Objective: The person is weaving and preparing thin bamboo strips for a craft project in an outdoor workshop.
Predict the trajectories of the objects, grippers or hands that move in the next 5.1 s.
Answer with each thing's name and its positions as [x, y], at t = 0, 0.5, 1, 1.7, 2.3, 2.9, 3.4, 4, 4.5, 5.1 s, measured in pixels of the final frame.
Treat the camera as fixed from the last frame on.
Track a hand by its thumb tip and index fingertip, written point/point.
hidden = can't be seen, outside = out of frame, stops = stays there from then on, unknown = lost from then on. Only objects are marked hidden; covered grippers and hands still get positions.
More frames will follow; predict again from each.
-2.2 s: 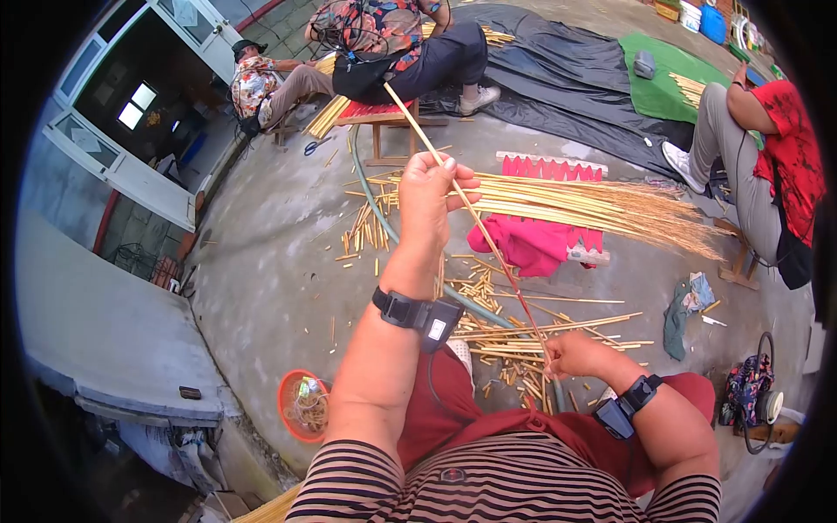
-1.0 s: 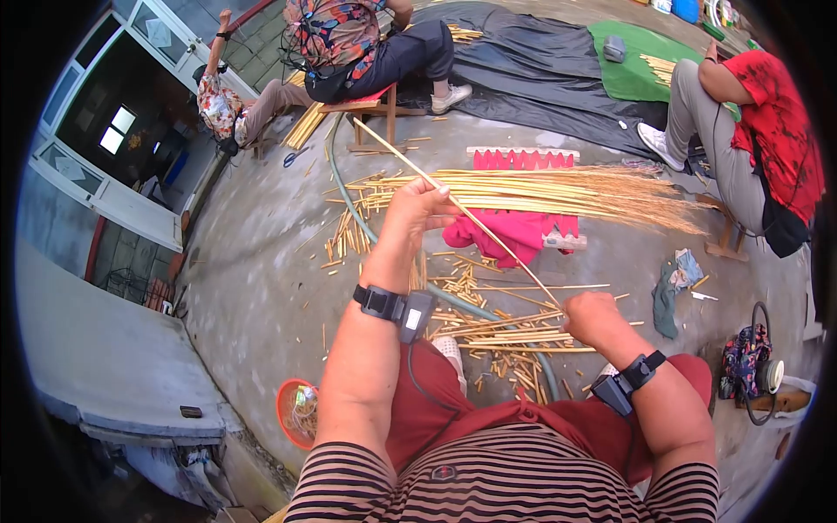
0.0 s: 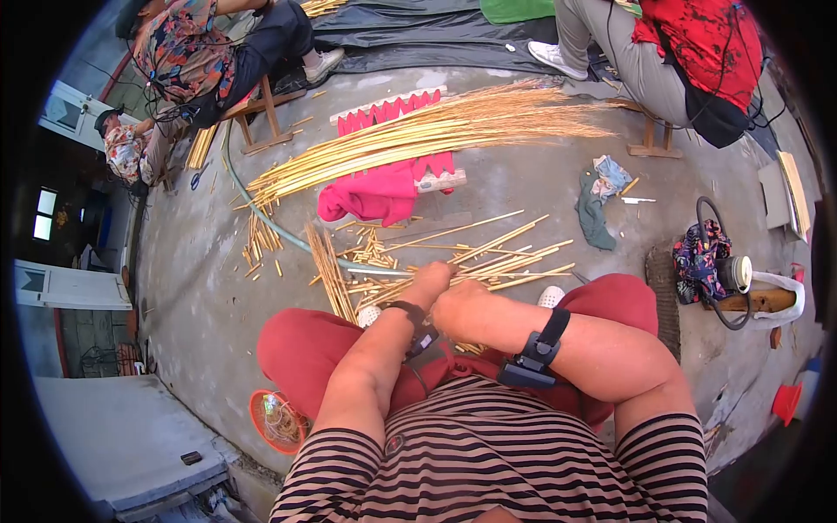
long straw stalk with narrow tassel: hidden hidden hidden [419, 155] [371, 164] [456, 173] [482, 166] [474, 180] [459, 186] [407, 189]
left hand: [450, 276]/[451, 273] [416, 148]/[418, 146] [394, 160]/[395, 155] [388, 160]/[399, 150] [371, 158]/[375, 157] [394, 149]/[398, 148] [394, 153]/[394, 152] [405, 155]/[400, 152] [402, 157]/[402, 144] [352, 168]/[353, 159]
right hand: [455, 326]/[454, 320] [457, 327]/[455, 322] [449, 317]/[448, 314] [442, 307]/[439, 301] [386, 230]/[380, 223] [455, 169]/[451, 175] [469, 181]/[464, 188] [456, 194]/[450, 196] [440, 191]/[432, 196] [405, 177]/[401, 176]

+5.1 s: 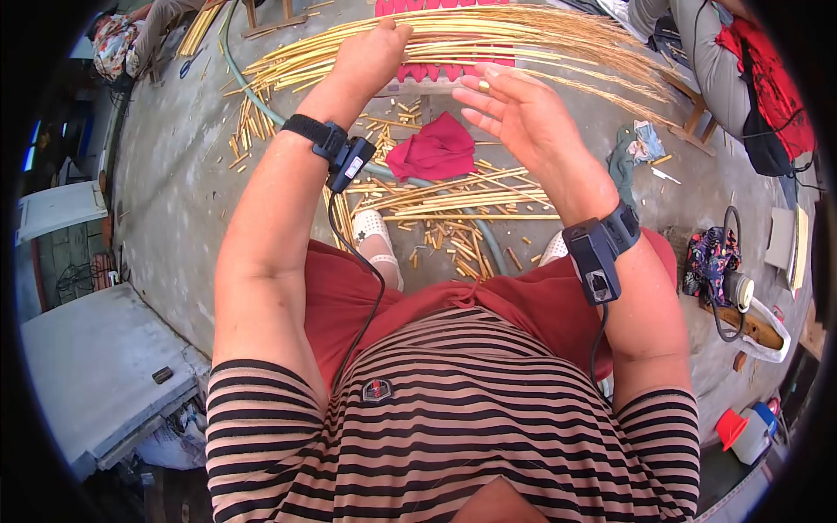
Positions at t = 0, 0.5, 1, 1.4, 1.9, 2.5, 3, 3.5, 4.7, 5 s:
long straw stalk with narrow tassel: [487, 85] [492, 61] hidden hidden hidden hidden hidden hidden [478, 118] [458, 107]
pink cloth: [434, 150] [441, 147] [515, 111] [496, 174] [747, 374] [701, 348] [691, 324] stops
left hand: [400, 47]/[402, 38] [411, 174]/[416, 163] [492, 79]/[514, 74] [340, 106]/[395, 34] [397, 130]/[405, 112] [415, 129]/[419, 116] [439, 59]/[444, 54] [425, 52]/[426, 49] [463, 71]/[467, 61] [448, 56]/[456, 56]
right hand: [492, 70]/[477, 67] [583, 84]/[564, 69] [519, 188]/[534, 118] [622, 95]/[595, 109] [775, 406]/[778, 402] [714, 353]/[721, 353] [667, 305]/[676, 291] [617, 69]/[599, 56] [466, 122]/[466, 130] [449, 134]/[445, 135]

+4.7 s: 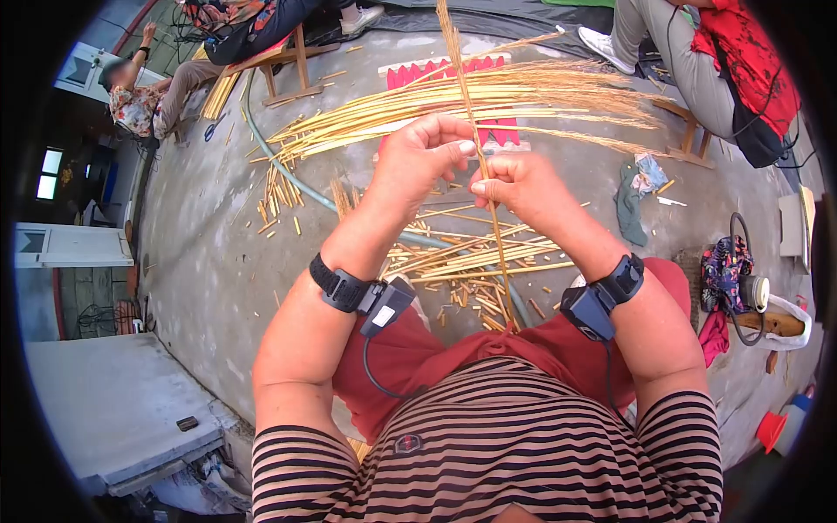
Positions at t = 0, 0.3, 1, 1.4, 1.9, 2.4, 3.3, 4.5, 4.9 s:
long straw stalk with narrow tassel: [487, 183] [469, 175] [520, 152] [543, 153] [541, 134] [464, 140] [449, 131] [454, 145] [428, 143]
long straw stalk with narrow tassel: [425, 76] [407, 71] [421, 67] hidden hidden hidden hidden hidden hidden
left hand: [470, 144]/[473, 134] [457, 133]/[463, 132] [421, 89]/[422, 78] [483, 79]/[488, 69] [525, 101]/[531, 113] [457, 143]/[469, 139] [451, 130]/[454, 133] [469, 146]/[464, 151] [450, 143]/[445, 149]
right hand: [477, 188]/[478, 194] [464, 199]/[461, 200] [502, 154]/[496, 161] [523, 155]/[516, 160] [553, 120]/[546, 121] [489, 130]/[484, 129] [482, 137]/[483, 147] [485, 146]/[485, 148] [486, 137]/[487, 135]

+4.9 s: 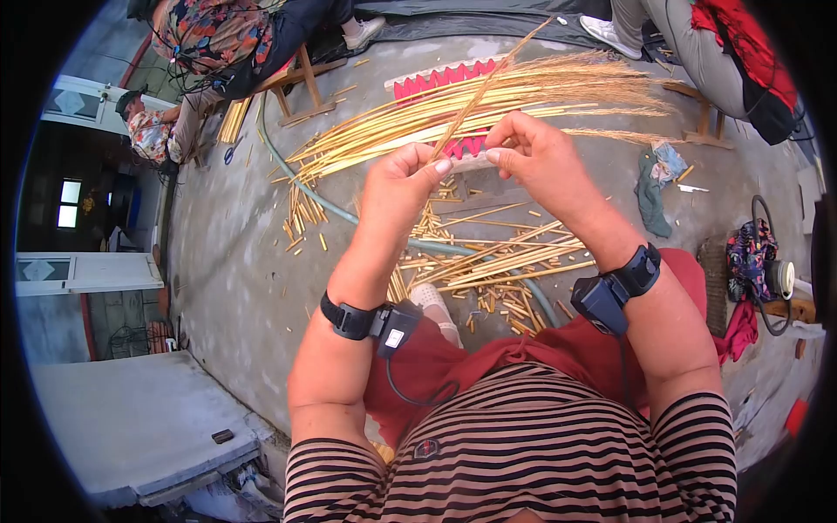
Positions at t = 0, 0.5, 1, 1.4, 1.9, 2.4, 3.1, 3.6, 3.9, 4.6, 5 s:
long straw stalk with narrow tassel: [430, 162] [471, 156] [467, 157] [437, 161] [446, 164] [471, 168] [478, 158] [476, 160] stops
left hand: [452, 160]/[447, 167] [471, 161]/[476, 162] [465, 156]/[471, 158] [436, 155]/[440, 162] [444, 159]/[451, 173] [462, 139]/[478, 148] [479, 163]/[482, 165] [475, 164]/[482, 162] [475, 167]/[476, 167] [470, 172]/[475, 165] [471, 173]/[479, 169]
right hand: [487, 150]/[489, 147] [487, 143]/[487, 149] [493, 150]/[489, 153] [532, 103]/[523, 109] [518, 115]/[515, 119] [493, 136]/[490, 140] [499, 153]/[501, 162] [500, 152]/[493, 151] [498, 154]/[498, 162] [504, 139]/[503, 145] [498, 146]/[497, 150]

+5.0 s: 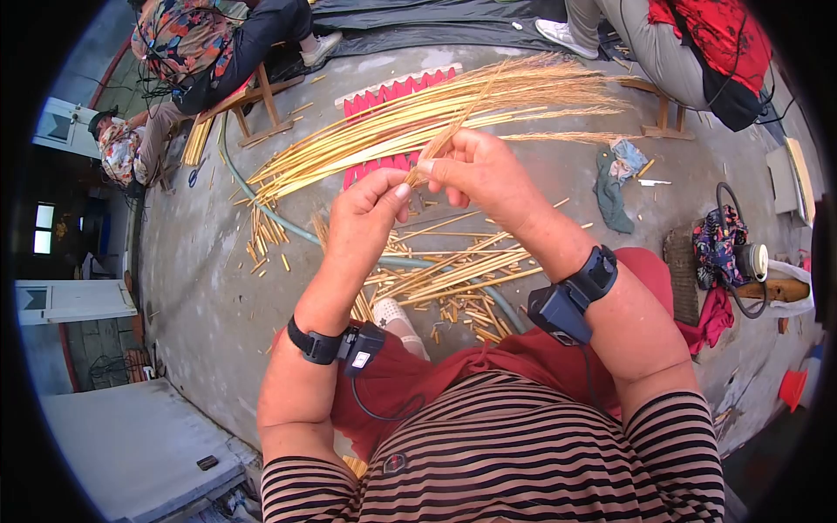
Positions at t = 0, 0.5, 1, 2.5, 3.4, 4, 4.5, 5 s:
long straw stalk with narrow tassel: [408, 182] [368, 205] [258, 259] hidden hidden hidden hidden hidden
long straw stalk with bushy tassel: [510, 137] [510, 137] [510, 137] [510, 137] [485, 77] [379, 167] [368, 176] [352, 161]
left hand: [407, 190]/[416, 185] [370, 188]/[360, 160] [256, 319]/[263, 316] [368, 115]/[378, 105] [409, 124]/[428, 105] [391, 164]/[397, 165] [384, 166]/[396, 170] [363, 157]/[368, 160]
right hand: [430, 162]/[430, 165] [443, 143]/[440, 146] [492, 104]/[486, 102] [444, 267]/[457, 263] [507, 156]/[510, 143] [410, 158]/[405, 153] [412, 161]/[409, 164] [483, 98]/[476, 98]

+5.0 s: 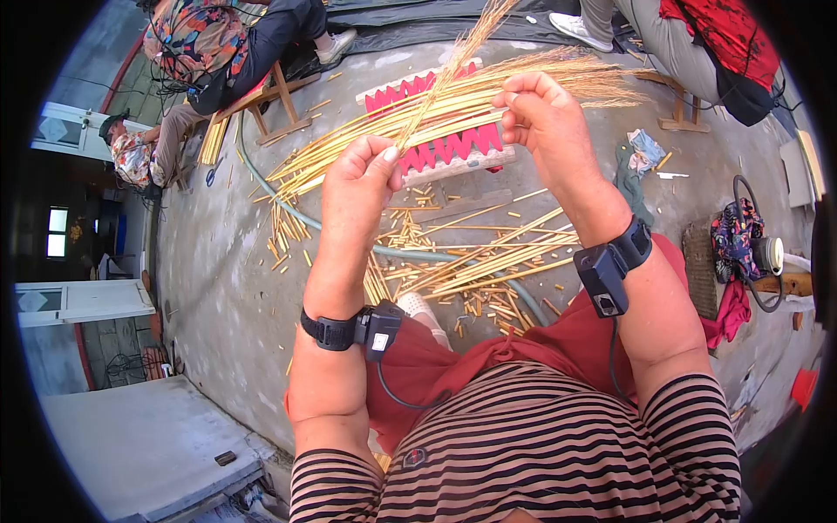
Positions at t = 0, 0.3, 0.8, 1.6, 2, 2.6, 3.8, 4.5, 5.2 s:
long straw stalk with bushy tassel: [396, 150] [427, 164] [433, 152] [443, 162] [410, 153] [393, 162] [436, 161] [435, 164] [445, 170]
left hand: [395, 149]/[400, 152] [425, 166]/[428, 161] [434, 154]/[435, 145] [443, 164]/[441, 159] [409, 155]/[405, 163] [391, 162]/[390, 172] [436, 161]/[438, 163] [437, 166]/[434, 169] [447, 171]/[444, 173]
right hand: [512, 92]/[505, 92] [475, 125]/[474, 133] [459, 155]/[460, 158] [469, 149]/[466, 152] [470, 151]/[469, 154] [485, 137]/[488, 134] [452, 155]/[449, 152] [500, 123]/[502, 123] [463, 163]/[459, 160]

